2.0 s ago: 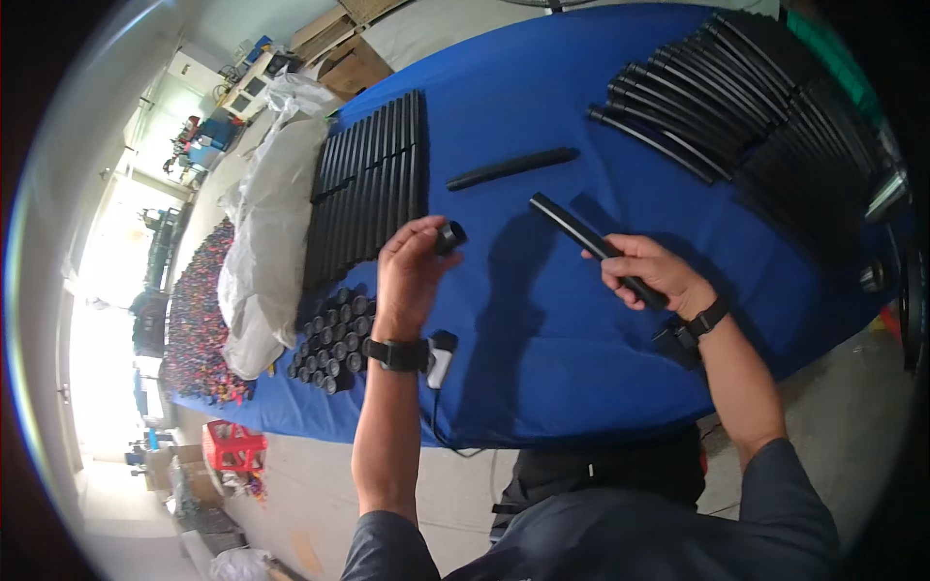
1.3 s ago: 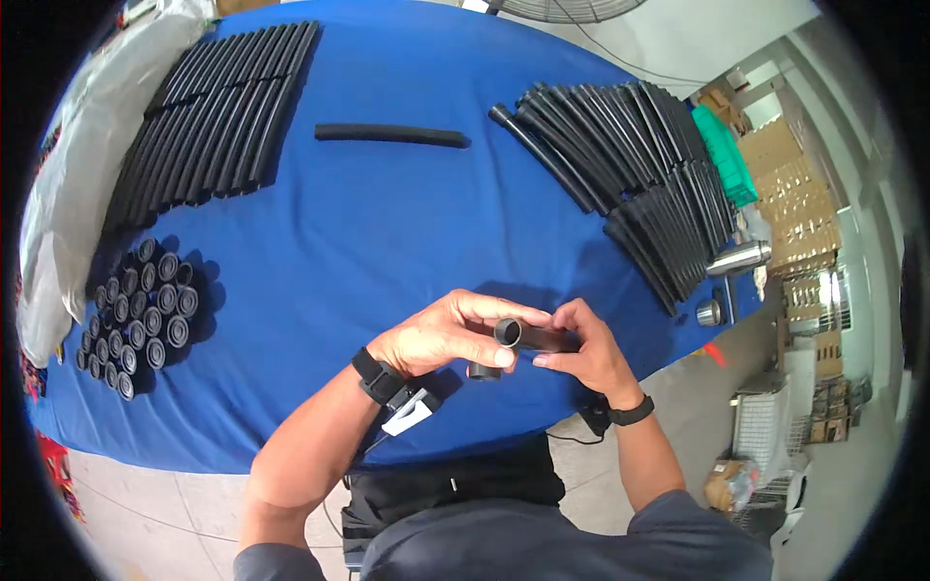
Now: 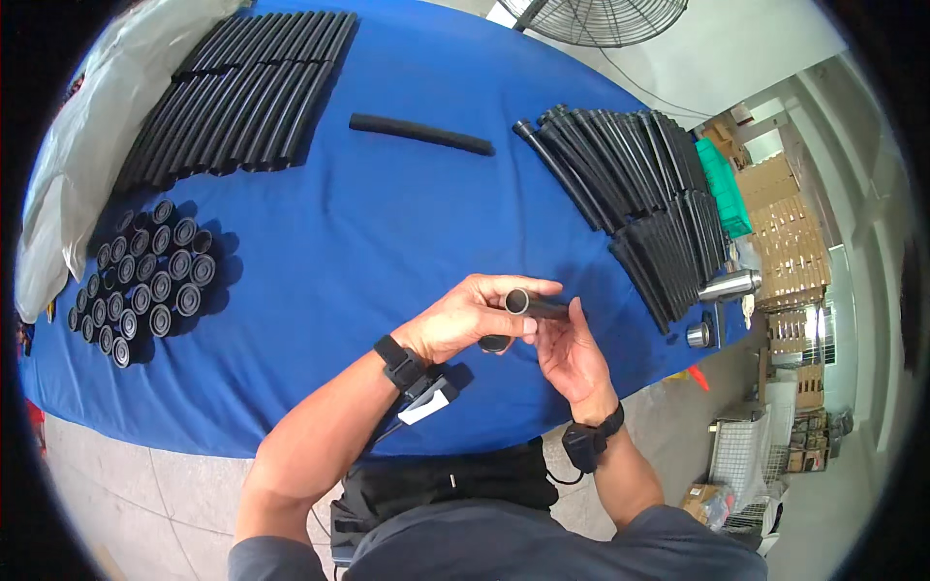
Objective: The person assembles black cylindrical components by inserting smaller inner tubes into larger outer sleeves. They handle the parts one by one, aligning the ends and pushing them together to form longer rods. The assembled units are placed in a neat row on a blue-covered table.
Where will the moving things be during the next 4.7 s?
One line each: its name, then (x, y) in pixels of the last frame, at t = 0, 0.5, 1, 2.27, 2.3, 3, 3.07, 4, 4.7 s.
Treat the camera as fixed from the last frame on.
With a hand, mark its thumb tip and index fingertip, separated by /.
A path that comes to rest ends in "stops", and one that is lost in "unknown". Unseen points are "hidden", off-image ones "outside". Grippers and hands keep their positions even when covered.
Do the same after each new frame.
black plastic tube: (546, 308) (555, 311) (547, 320) (557, 296) (557, 296) (540, 320) (539, 320) (469, 326) (476, 327)
round black end cap: (496, 343) (497, 349) (491, 349) (475, 273) (477, 274) (478, 284) (477, 285) (423, 232) (436, 244)
left hand: (535, 325)/(554, 288) (539, 332)/(563, 297) (536, 332)/(563, 301) (473, 244)/(491, 235) (470, 247)/(485, 230) (460, 228)/(496, 272) (460, 227)/(497, 271) (390, 185)/(442, 217) (425, 196)/(447, 239)
right hand: (576, 299)/(555, 311) (544, 320)/(561, 288) (553, 345)/(553, 315) (562, 314)/(552, 312) (561, 313)/(550, 313) (547, 330)/(531, 331) (547, 329)/(531, 331) (494, 339)/(454, 339) (494, 349)/(469, 336)

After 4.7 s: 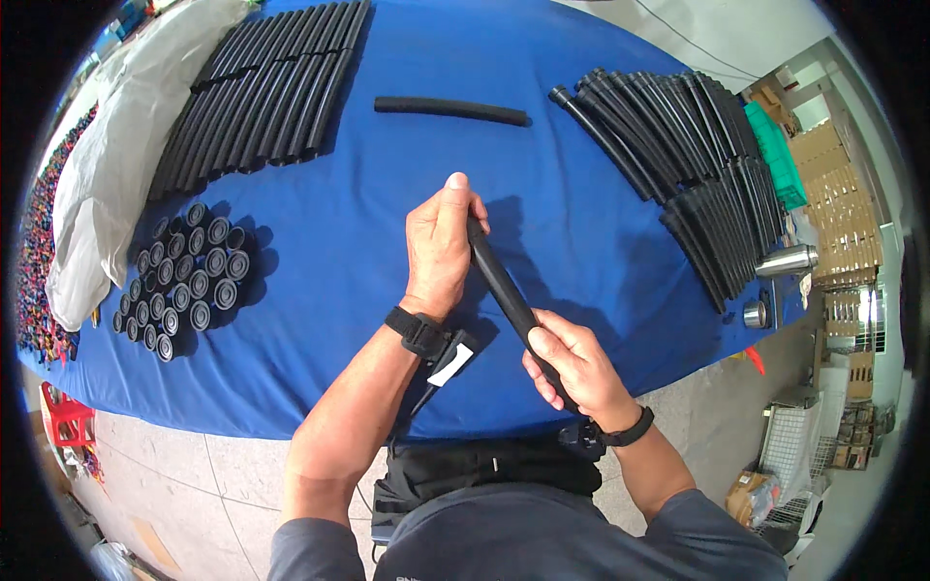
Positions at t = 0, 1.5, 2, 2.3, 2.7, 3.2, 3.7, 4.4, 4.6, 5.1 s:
black plastic tube: (516, 308) (494, 298) (505, 312) (508, 294) (505, 299) (494, 310) (524, 291) (536, 268) (564, 251) (723, 230)
round black end cap: (471, 222) (438, 213) (447, 214) (448, 209) (448, 213) (439, 218) (461, 222) (459, 220) (493, 220) (705, 189)
left hand: (454, 174)/(483, 217) (408, 163)/(453, 194) (430, 160)/(464, 183) (432, 160)/(459, 180) (433, 159)/(459, 177) (428, 163)/(455, 180) (500, 219)/(482, 229) (494, 220)/(485, 216) (480, 195)/(487, 198) (492, 209)/(493, 210)
right hand: (535, 330)/(511, 317) (512, 354)/(513, 319) (549, 349)/(500, 359) (522, 350)/(516, 331) (523, 349)/(514, 327) (540, 346)/(493, 360) (546, 343)/(553, 332) (565, 303)/(574, 285) (597, 284)/(610, 264) (735, 252)/(743, 247)

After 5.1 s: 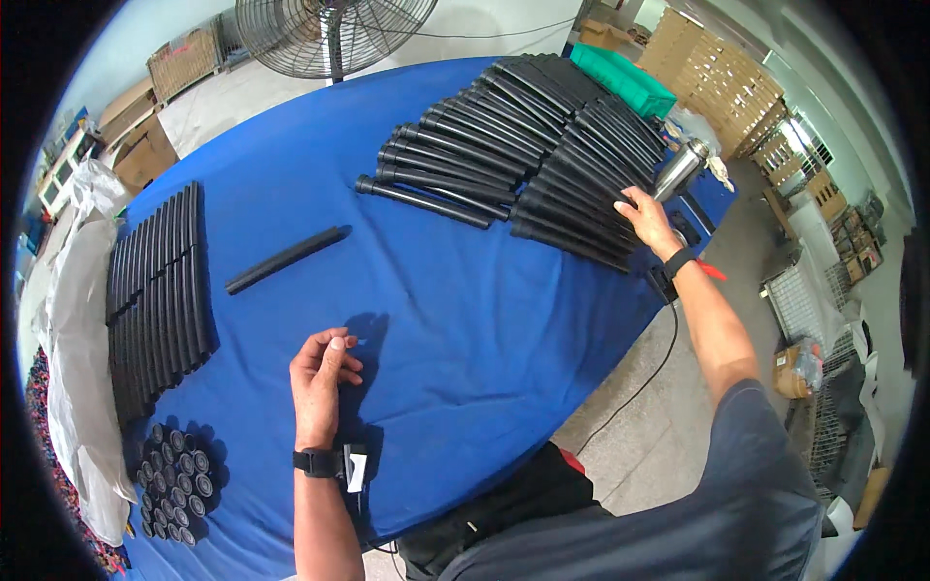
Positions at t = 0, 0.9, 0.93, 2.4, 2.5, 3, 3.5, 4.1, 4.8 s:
black plastic tube: (288, 257) (288, 257) (288, 257) (318, 311) (357, 314) (382, 321) (380, 321) (388, 308) (422, 355)
round black end cap: (203, 487) (203, 487) (203, 487) (203, 487) (203, 487) hidden hidden (296, 359) (349, 384)
left hand: (338, 337)/(347, 331) (335, 344)/(343, 339) (336, 344)/(344, 339) (307, 311)/(315, 296) (347, 322)/(356, 308) (232, 443)/(216, 424) (220, 467)/(206, 446) (275, 342)/(293, 327) (389, 386)/(400, 336)
right hand: (615, 205)/(622, 193) (606, 198)/(613, 183) (607, 198)/(613, 183) (420, 239)/(396, 267) (404, 287)/(383, 309) (388, 338)/(374, 344) (389, 343)/(374, 346) (391, 322)/(377, 331) (449, 385)/(443, 338)

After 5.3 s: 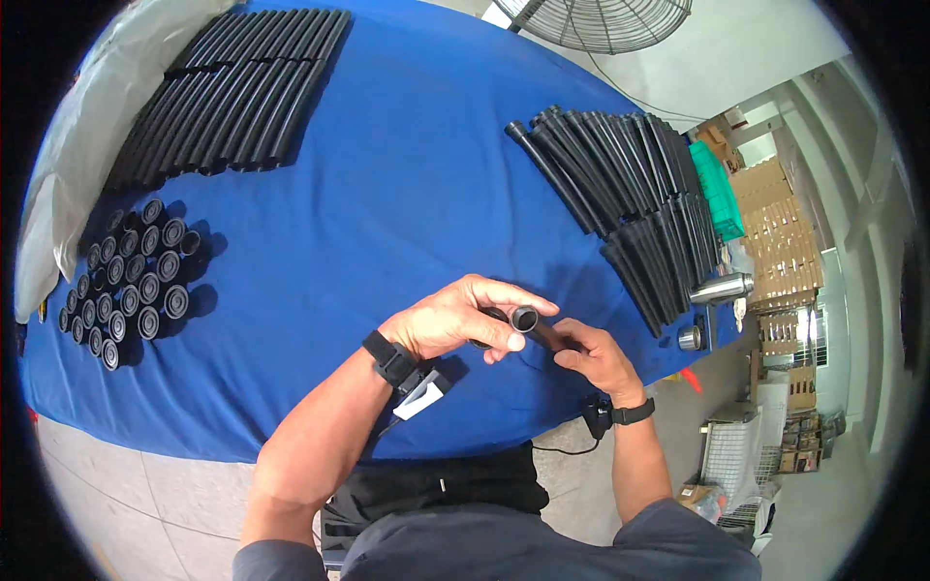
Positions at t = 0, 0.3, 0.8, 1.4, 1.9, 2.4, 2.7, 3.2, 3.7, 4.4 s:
black plastic tube: (543, 333) (544, 330) (544, 334) (552, 300) (549, 314) (540, 321) (546, 325) (545, 305) (530, 310) (514, 325)
round black end cap: (491, 320) (492, 320) (492, 320) (492, 329) (492, 337) (487, 344) (485, 341) (494, 309) (483, 269) (430, 237)
left hand: (521, 346)/(549, 311) (522, 344)/(550, 313) (522, 344)/(549, 315) (530, 310)/(546, 279) (534, 331)/(555, 303) (533, 338)/(556, 310) (531, 335)/(554, 309) (511, 279)/(531, 255) (465, 227)/(490, 243) (402, 191)/(437, 221)
right hand: (549, 361)/(555, 339) (550, 362)/(547, 337) (546, 364)/(544, 336) (589, 299)/(572, 301) (539, 328)/(558, 295) (547, 340)/(547, 310) (550, 342)/(548, 321) (548, 341)/(539, 318) (535, 320)/(515, 318) (537, 334)/(494, 334)

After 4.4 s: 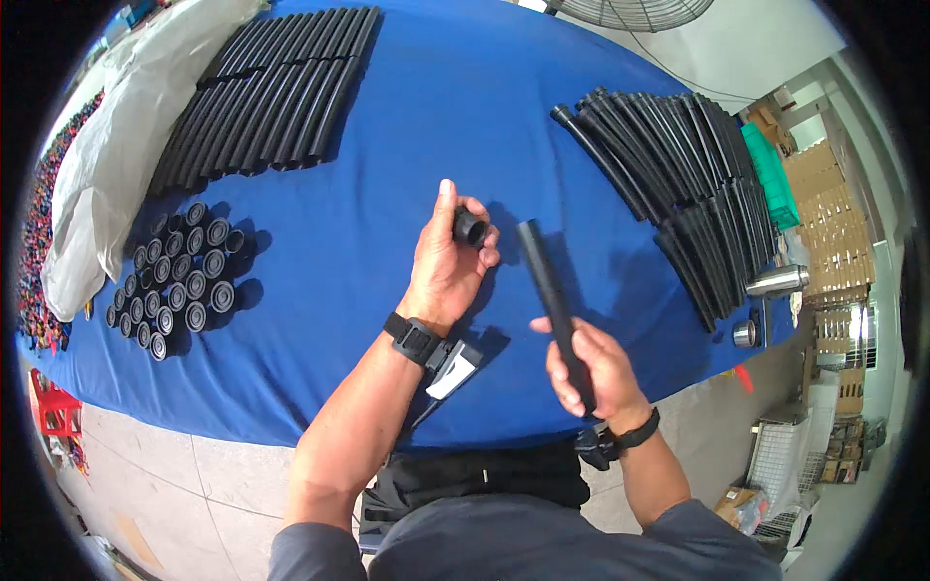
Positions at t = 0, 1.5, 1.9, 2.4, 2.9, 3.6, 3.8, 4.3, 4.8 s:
black plastic tube: (559, 317) (512, 304) (496, 305) (492, 306) (495, 302) (542, 292) (536, 295) (550, 315) (544, 300)
round black end cap: (469, 228) (461, 237) (442, 230) (446, 237) (445, 229) (490, 223) hidden hidden hidden
left hand: (441, 182)/(478, 211) (406, 180)/(473, 192) (407, 184)/(455, 214) (412, 184)/(455, 215) (428, 183)/(454, 213) (515, 211)/(503, 237) (511, 209)/(501, 237) (522, 211)/(512, 247) (510, 208)/(502, 235)
right hand: (582, 327)/(539, 325) (533, 354)/(542, 308) (512, 368)/(524, 309) (510, 366)/(520, 311) (519, 367)/(525, 330) (560, 346)/(561, 307) (552, 342)/(557, 305) (571, 353)/(550, 334) (563, 343)/(563, 313)

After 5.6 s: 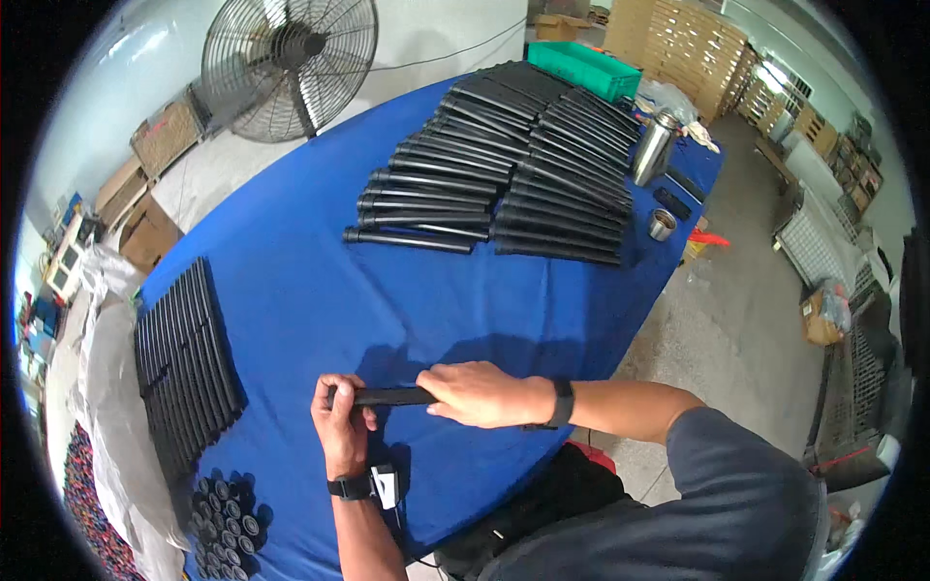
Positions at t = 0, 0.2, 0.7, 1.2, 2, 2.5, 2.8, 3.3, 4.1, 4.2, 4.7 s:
black plastic tube: (398, 395) (422, 297) (566, 164) (558, 164) hidden hidden hidden hidden hidden hidden hidden
round black end cap: (331, 395) (356, 286) (530, 152) (527, 150) hidden hidden hidden hidden hidden hidden hidden
left hand: (340, 382)/(344, 386) (336, 393)/(329, 360) (348, 385)/(352, 372) (347, 387)/(350, 376) (351, 383)/(356, 376) (353, 383)/(357, 377) (355, 381)/(360, 376) (391, 466)/(382, 474) (376, 523)/(362, 540) (376, 521)/(363, 538) (372, 519)/(358, 533)
right hand: (434, 413)/(438, 395) (453, 323)/(457, 304) (587, 176)/(592, 169) (576, 180)/(578, 170) (568, 196)/(565, 177) (578, 183)/(572, 176) (586, 180)/(580, 169) (550, 376)/(535, 331) (547, 365)/(543, 315) (547, 364)/(544, 313) (542, 358)/(542, 308)

